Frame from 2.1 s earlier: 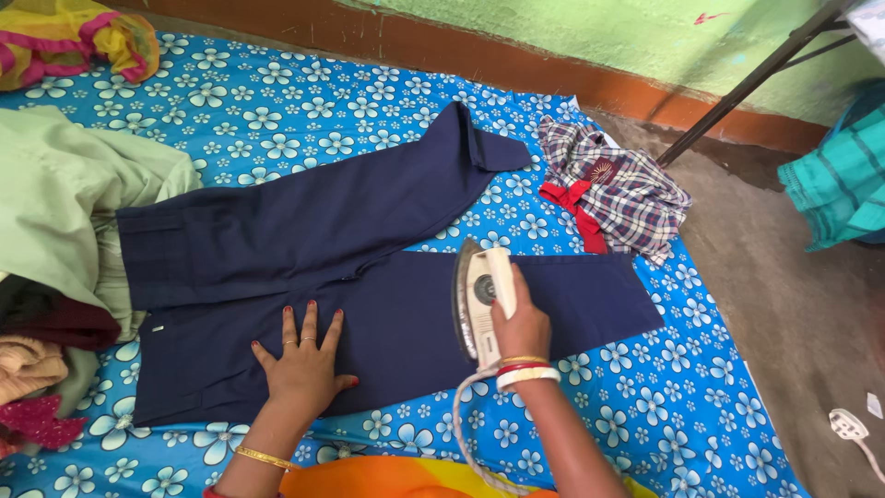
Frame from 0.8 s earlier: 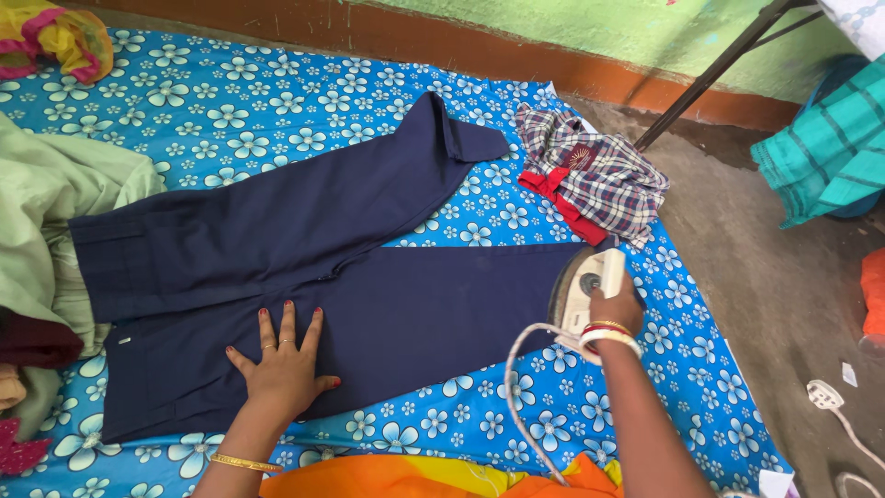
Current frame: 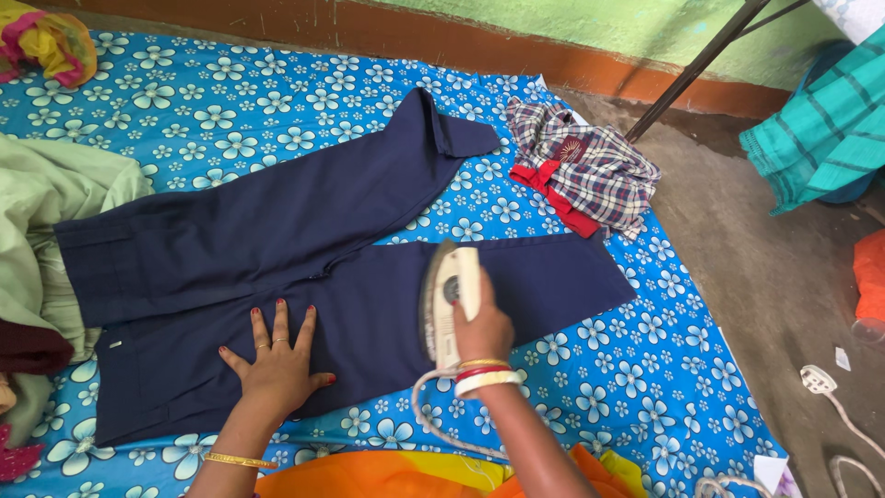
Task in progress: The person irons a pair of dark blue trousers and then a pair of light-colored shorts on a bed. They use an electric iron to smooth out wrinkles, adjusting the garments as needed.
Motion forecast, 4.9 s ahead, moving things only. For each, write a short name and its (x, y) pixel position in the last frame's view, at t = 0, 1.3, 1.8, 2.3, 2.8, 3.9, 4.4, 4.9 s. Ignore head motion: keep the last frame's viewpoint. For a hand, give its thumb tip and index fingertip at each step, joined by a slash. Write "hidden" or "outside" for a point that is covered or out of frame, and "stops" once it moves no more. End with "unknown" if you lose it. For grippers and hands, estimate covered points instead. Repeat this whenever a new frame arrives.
white electric iron: (449, 304) (396, 333) (195, 406) (261, 374) (301, 373) (443, 313) (523, 289) (488, 310)
left hand: (336, 378)/(314, 310) (258, 386)/(226, 326) (166, 409)/(159, 385) (163, 405)/(166, 384) (172, 400)/(163, 389) (189, 387)/(168, 370) (183, 382)/(161, 376) (338, 380)/(324, 361)
right hand: (457, 304)/(481, 263) (404, 336)/(424, 290) (205, 426)/(202, 355) (278, 370)/(280, 314) (321, 375)/(321, 320) (456, 308)/(470, 269) (534, 283)/(554, 253) (495, 309)/(520, 277)

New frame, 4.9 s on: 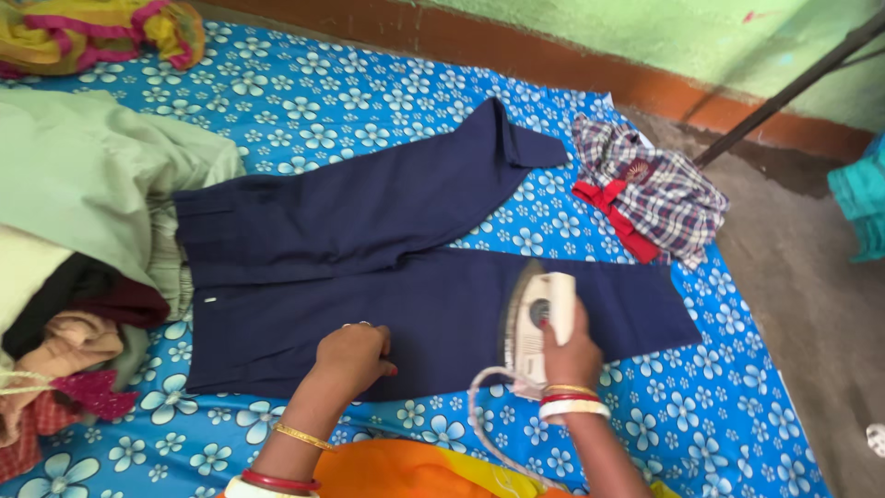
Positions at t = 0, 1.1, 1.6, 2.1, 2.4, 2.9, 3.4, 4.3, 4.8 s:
white electric iron: (539, 324) (519, 305) (507, 330) (576, 347) (520, 341) (611, 321) (621, 339) (638, 346) (608, 347)
dark blue trousers: (390, 266) (390, 266) (390, 266) (382, 311) (396, 316) stops
left hand: (391, 371)/(380, 351) (395, 385)/(397, 369) (371, 391)/(376, 393) (344, 438)/(347, 432) (424, 394)/(409, 365) (410, 395)/(403, 378) (404, 397)/(397, 383) stops
right hand: (547, 324)/(576, 294) (534, 301)/(557, 271) (526, 337)/(546, 302) (592, 348)/(622, 326) (539, 347)/(566, 315) (629, 322)/(655, 301) (637, 341)/(665, 324) (655, 344)/(686, 332) (620, 344)/(656, 333)

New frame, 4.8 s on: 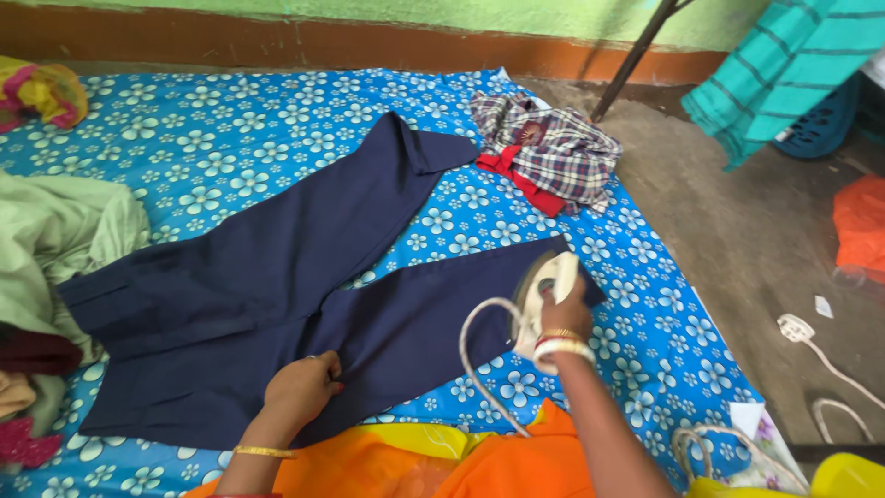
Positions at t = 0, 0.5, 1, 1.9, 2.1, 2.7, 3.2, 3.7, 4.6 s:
white electric iron: (546, 297) (405, 320) (390, 329) (285, 332) (307, 326) (310, 351) (310, 351) (310, 351) (380, 272)
dark blue trousers: (315, 314) (309, 319) (317, 346) (298, 345) (279, 347) (274, 326) (308, 299) (291, 302) (242, 321)
left hand: (340, 387)/(331, 375) (272, 337)/(256, 306) (247, 363)/(252, 362) (250, 418)/(241, 405) (258, 382)/(242, 416) (180, 351)/(118, 324) (98, 330)/(68, 328) (98, 328)/(61, 326) (248, 315)/(230, 315)
right hand: (547, 291)/(578, 273) (406, 324)/(422, 280) (377, 324)/(391, 276) (256, 324)/(249, 274) (284, 315)/(281, 267) (379, 220)/(393, 175) (461, 55)/(476, 43) (316, 307)/(319, 289) (378, 269)/(395, 262)

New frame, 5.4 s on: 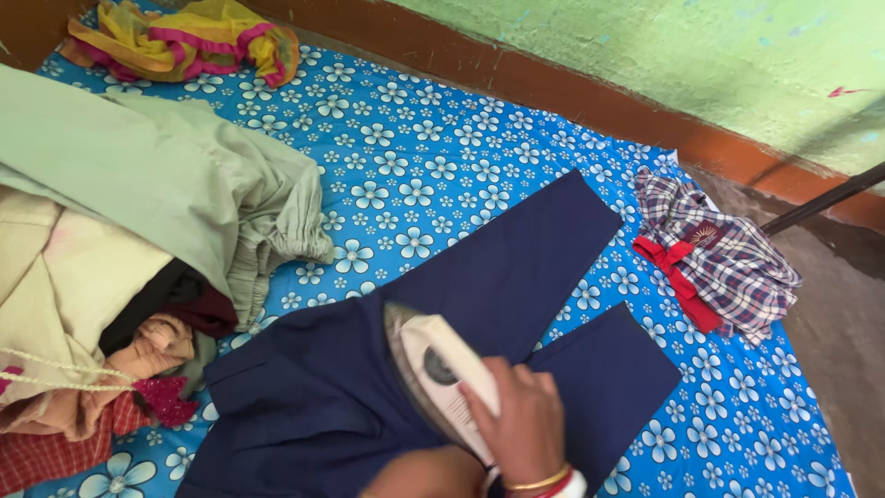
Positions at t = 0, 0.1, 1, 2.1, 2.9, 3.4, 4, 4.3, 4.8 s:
white electric iron: (442, 378) (435, 382) (497, 282) (532, 258) (521, 283) (534, 273) (547, 260) (554, 256) (545, 267)
dark blue trousers: (422, 380) (421, 379) (429, 384) (448, 384) stops
left hand: outside/(451, 492) (437, 475)/(433, 451) (345, 358)/(314, 351) (409, 421)/(400, 328) (407, 421)/(401, 328) stops
right hand: (465, 385)/(483, 369) (451, 391)/(471, 374) (511, 282)/(532, 273) (552, 261)/(572, 232) (537, 285)/(563, 253) (543, 270)/(576, 243) (564, 254)/(594, 231) (562, 258)/(603, 226) (563, 272)/(593, 233)

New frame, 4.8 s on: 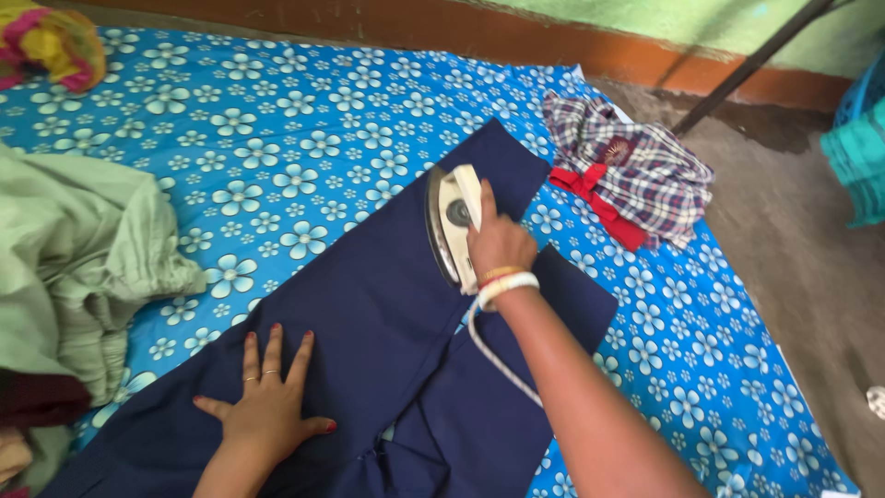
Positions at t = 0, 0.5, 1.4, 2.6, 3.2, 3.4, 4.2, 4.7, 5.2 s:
white electric iron: (456, 225) (466, 202) (492, 170) (468, 216) (415, 230) (416, 217) (408, 230) (376, 290) (365, 237)
right hand: (469, 229)/(489, 181) (473, 204)/(498, 153) (500, 171)/(528, 127) (461, 218)/(507, 175) (420, 228)/(453, 185) (418, 216)/(452, 173) (411, 226)/(444, 182) (379, 301)/(409, 238) (369, 238)/(393, 184)

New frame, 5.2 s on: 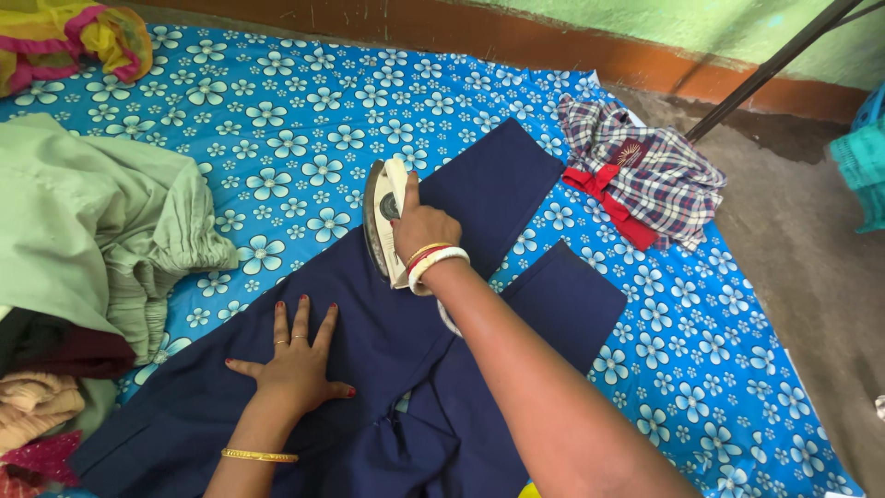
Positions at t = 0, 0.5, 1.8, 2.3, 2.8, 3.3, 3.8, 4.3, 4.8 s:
white electric iron: (389, 221) (382, 296) (361, 282) (422, 334) (451, 245) (465, 308) (496, 215) (477, 267) (540, 192)
left hand: (352, 401)/(332, 308) (325, 363)/(286, 295) (320, 369)/(284, 294) stops
right hand: (393, 222)/(417, 172) (389, 308)/(411, 247) (366, 289)/(386, 229) (438, 342)/(453, 279) (461, 247)/(482, 199) (480, 314)/(500, 259) (504, 214)/(531, 174) (482, 270)/(524, 229) (550, 181)/(594, 153)

